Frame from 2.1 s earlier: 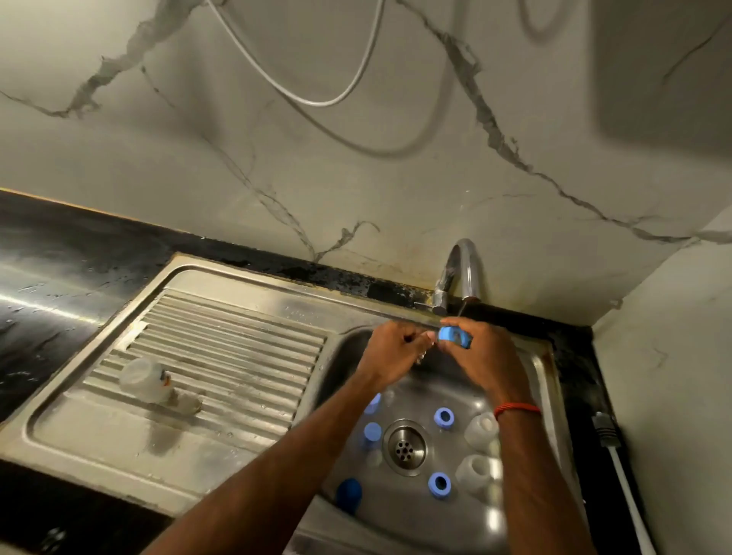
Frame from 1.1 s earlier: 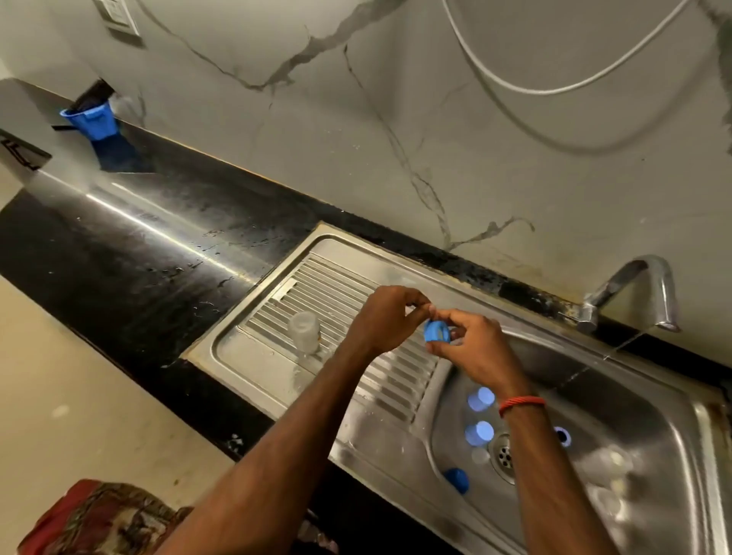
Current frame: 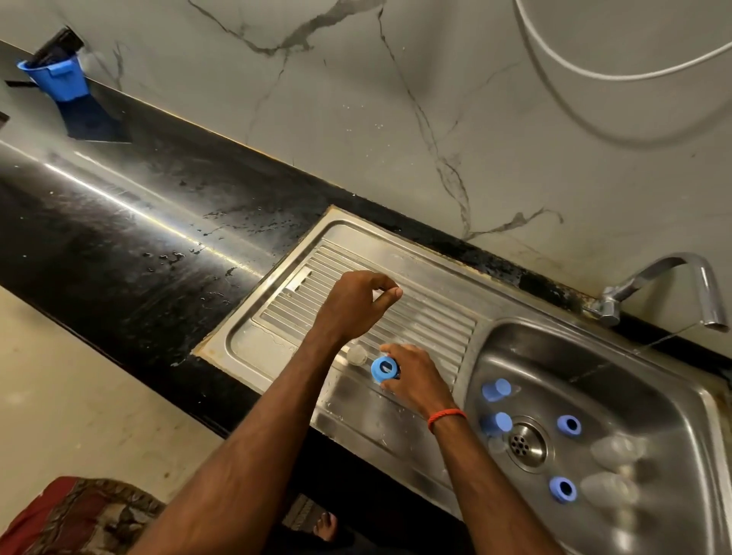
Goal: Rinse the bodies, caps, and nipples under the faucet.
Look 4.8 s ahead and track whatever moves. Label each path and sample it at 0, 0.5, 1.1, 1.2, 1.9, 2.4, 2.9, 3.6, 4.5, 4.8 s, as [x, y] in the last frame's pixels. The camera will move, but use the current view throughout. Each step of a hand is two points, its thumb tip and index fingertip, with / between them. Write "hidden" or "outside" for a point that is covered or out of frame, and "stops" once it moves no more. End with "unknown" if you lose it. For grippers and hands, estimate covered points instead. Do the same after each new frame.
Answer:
dark blue dome bottle cap: [478, 471] [478, 471] [478, 471] [478, 471] [473, 459] [602, 376] [628, 353] [637, 349] [629, 348] [635, 352]
left hand: [400, 287]/[398, 285] [422, 295]/[419, 290] [536, 359]/[534, 351] [540, 370]/[539, 363] [542, 388]/[543, 382] [606, 360]/[596, 352] [636, 345]/[644, 359] [643, 338]/[657, 353] [610, 320]/[619, 329] [600, 323]/[605, 329]
right hand: [379, 384]/[382, 347] [416, 374]/[417, 331] [509, 413]/[511, 400] [506, 430]/[507, 421] [479, 472]/[477, 467] [610, 379]/[615, 362] [666, 344]/[638, 347] [664, 330]/[649, 338] [629, 364]/[660, 347] [628, 364]/[659, 347]

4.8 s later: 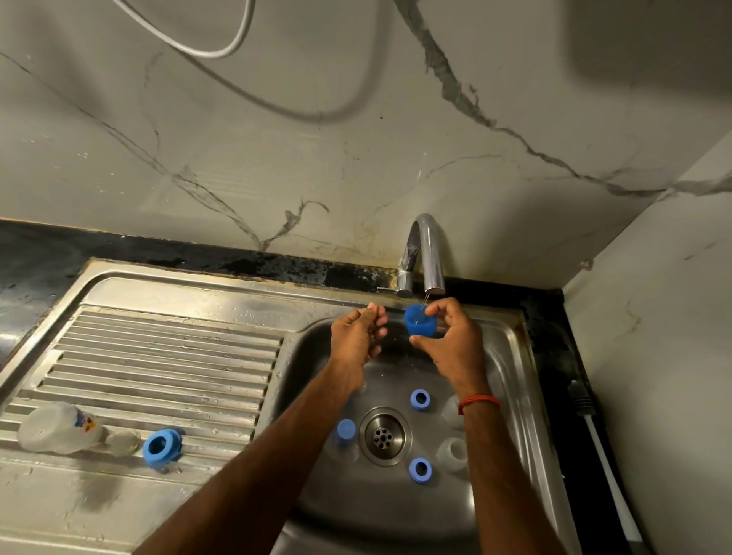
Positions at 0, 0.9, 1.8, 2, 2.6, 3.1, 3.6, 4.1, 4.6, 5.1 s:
dark blue dome bottle cap: [420, 322] [409, 327] [418, 320] [418, 315] [422, 331] [412, 331] [419, 313] [424, 334] [360, 351] [241, 378]
left hand: [374, 307]/[383, 311] [373, 308]/[381, 312] [397, 306]/[422, 310] [396, 302]/[420, 306] [421, 308]/[431, 313] [411, 306]/[424, 313] [403, 312]/[413, 316] [401, 335]/[402, 342] [331, 351]/[332, 350] [213, 343]/[217, 331]
right hand: [408, 340]/[426, 315] [405, 348]/[439, 292] [406, 337]/[415, 320] [413, 331]/[425, 311] [434, 307]/[425, 301] [420, 309]/[409, 308] [408, 323]/[413, 294] [412, 344]/[419, 316] [348, 356]/[355, 334] [242, 397]/[239, 356]

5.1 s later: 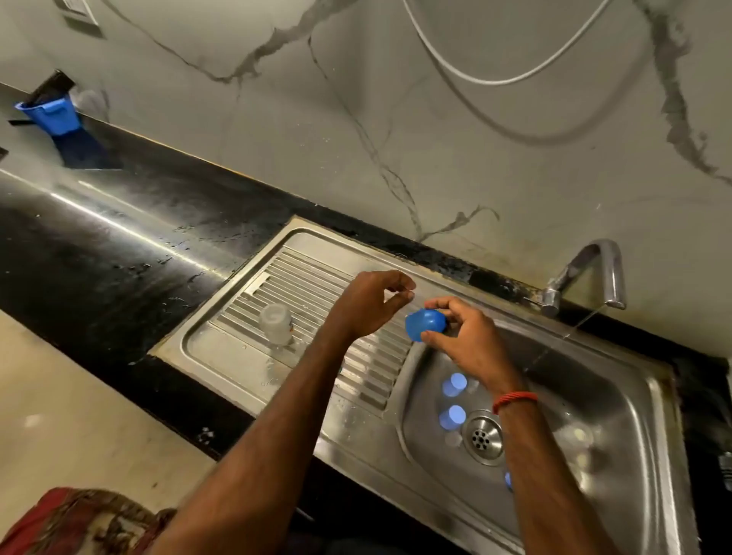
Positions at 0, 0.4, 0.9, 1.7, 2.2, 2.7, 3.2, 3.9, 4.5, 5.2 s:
dark blue dome bottle cap: [424, 325] [379, 357] [365, 375] stops
plain translucent baby bottle body: [557, 476] [557, 476] [557, 476] [557, 476] hidden hidden hidden [549, 407] [543, 349] [547, 344]
left hand: [411, 292]/[412, 285] [375, 286]/[377, 281] [360, 295]/[363, 292] [383, 317]/[386, 307] [468, 355]/[473, 344] [536, 401]/[544, 386] [560, 413]/[566, 389] [552, 390]/[558, 367] [531, 341]/[530, 332] [524, 329]/[529, 326]
right hand: [424, 338]/[427, 308] [378, 367]/[382, 337] [362, 386]/[359, 358] [385, 372]/[396, 333] [476, 390]/[488, 362] [543, 422]/[555, 406] [550, 463]/[554, 442] [557, 404]/[559, 389] [555, 341]/[566, 326] [557, 337]/[570, 326]

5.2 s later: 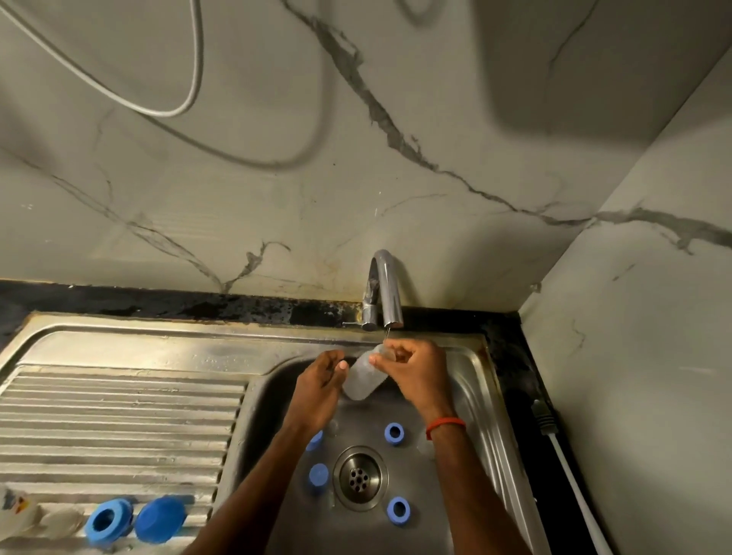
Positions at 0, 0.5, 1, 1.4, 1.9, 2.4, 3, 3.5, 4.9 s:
plain translucent baby bottle body: [368, 372] [382, 374] [382, 359] [390, 364] [375, 364] [378, 371] [387, 353] [380, 352] [378, 361]
left hand: [343, 364]/[348, 358] [354, 362]/[359, 357] [386, 378]/[376, 346] [356, 346]/[362, 341] [353, 348]/[363, 350] [372, 340]/[379, 342] [383, 333]/[385, 342] [364, 344]/[384, 354] [368, 334]/[372, 346]
right hand: [373, 362]/[384, 343] [373, 360]/[386, 342] [372, 355]/[377, 328] [380, 367]/[387, 333] [374, 359]/[384, 331] [394, 334]/[389, 351] [410, 327]/[391, 335] [393, 329]/[380, 326] [393, 337]/[384, 341]

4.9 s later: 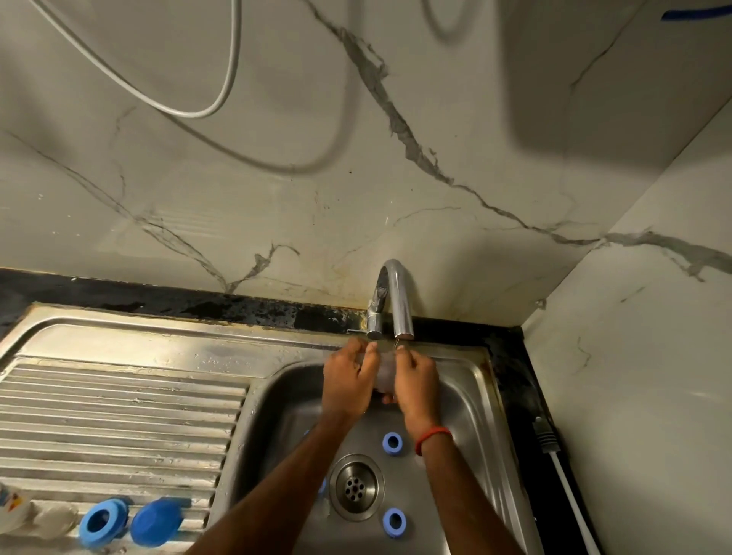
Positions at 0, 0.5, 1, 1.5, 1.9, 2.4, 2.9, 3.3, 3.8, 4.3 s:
plain translucent baby bottle body: [385, 372] [384, 366] [385, 351] [380, 342] [384, 356] [396, 363] [386, 371] [385, 369] [389, 358] [390, 384]
left hand: [375, 343]/[378, 355] [363, 347]/[376, 357] [391, 340]/[382, 336] [382, 334]/[395, 346] [381, 346]/[384, 353] [369, 363]/[372, 359] [363, 364]/[368, 367] [372, 361]/[390, 367] [382, 373]/[380, 341] [363, 385]/[367, 378]
right hand: [400, 347]/[390, 351] [380, 379]/[383, 348] [412, 332]/[402, 344] [392, 345]/[387, 335] [397, 342]/[399, 337] [388, 376]/[407, 341] [379, 376]/[401, 336] [371, 362]/[381, 331] [382, 354]/[403, 332] [381, 399]/[387, 357]

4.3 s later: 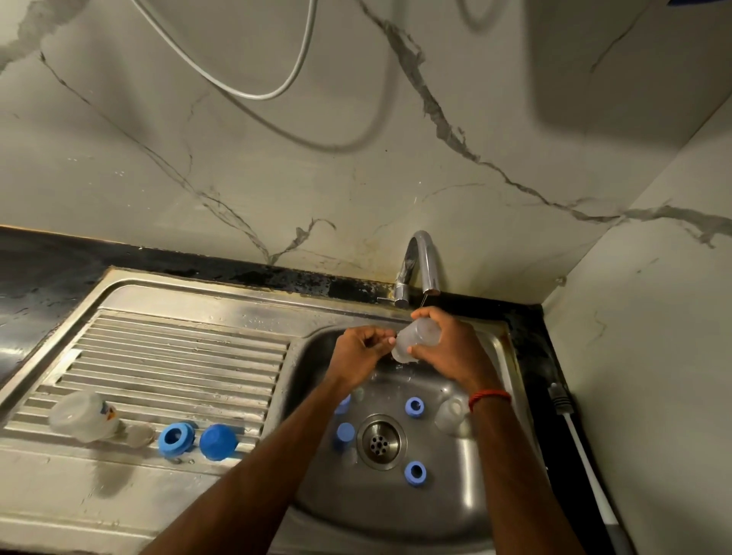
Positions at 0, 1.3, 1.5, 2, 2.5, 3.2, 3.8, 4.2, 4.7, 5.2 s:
plain translucent baby bottle body: [416, 339] [390, 346] [372, 334] [253, 322] [141, 342] [122, 373] stops
left hand: [392, 341]/[395, 336] [376, 375]/[362, 329] [357, 364]/[342, 321] [230, 349]/[230, 316] [99, 342]/[113, 325] [64, 357]/[79, 343] [72, 347]/[82, 327] [125, 312]/[132, 292] [314, 359]/[314, 342] [349, 392]/[344, 387]
right hand: [408, 351]/[415, 316] [379, 350]/[392, 318] [355, 347]/[373, 304] [244, 340]/[248, 287] [126, 368]/[119, 314] [114, 394]/[102, 349] [127, 392]/[121, 325] [179, 347]/[181, 303] [337, 377]/[346, 361] [358, 442]/[357, 449]

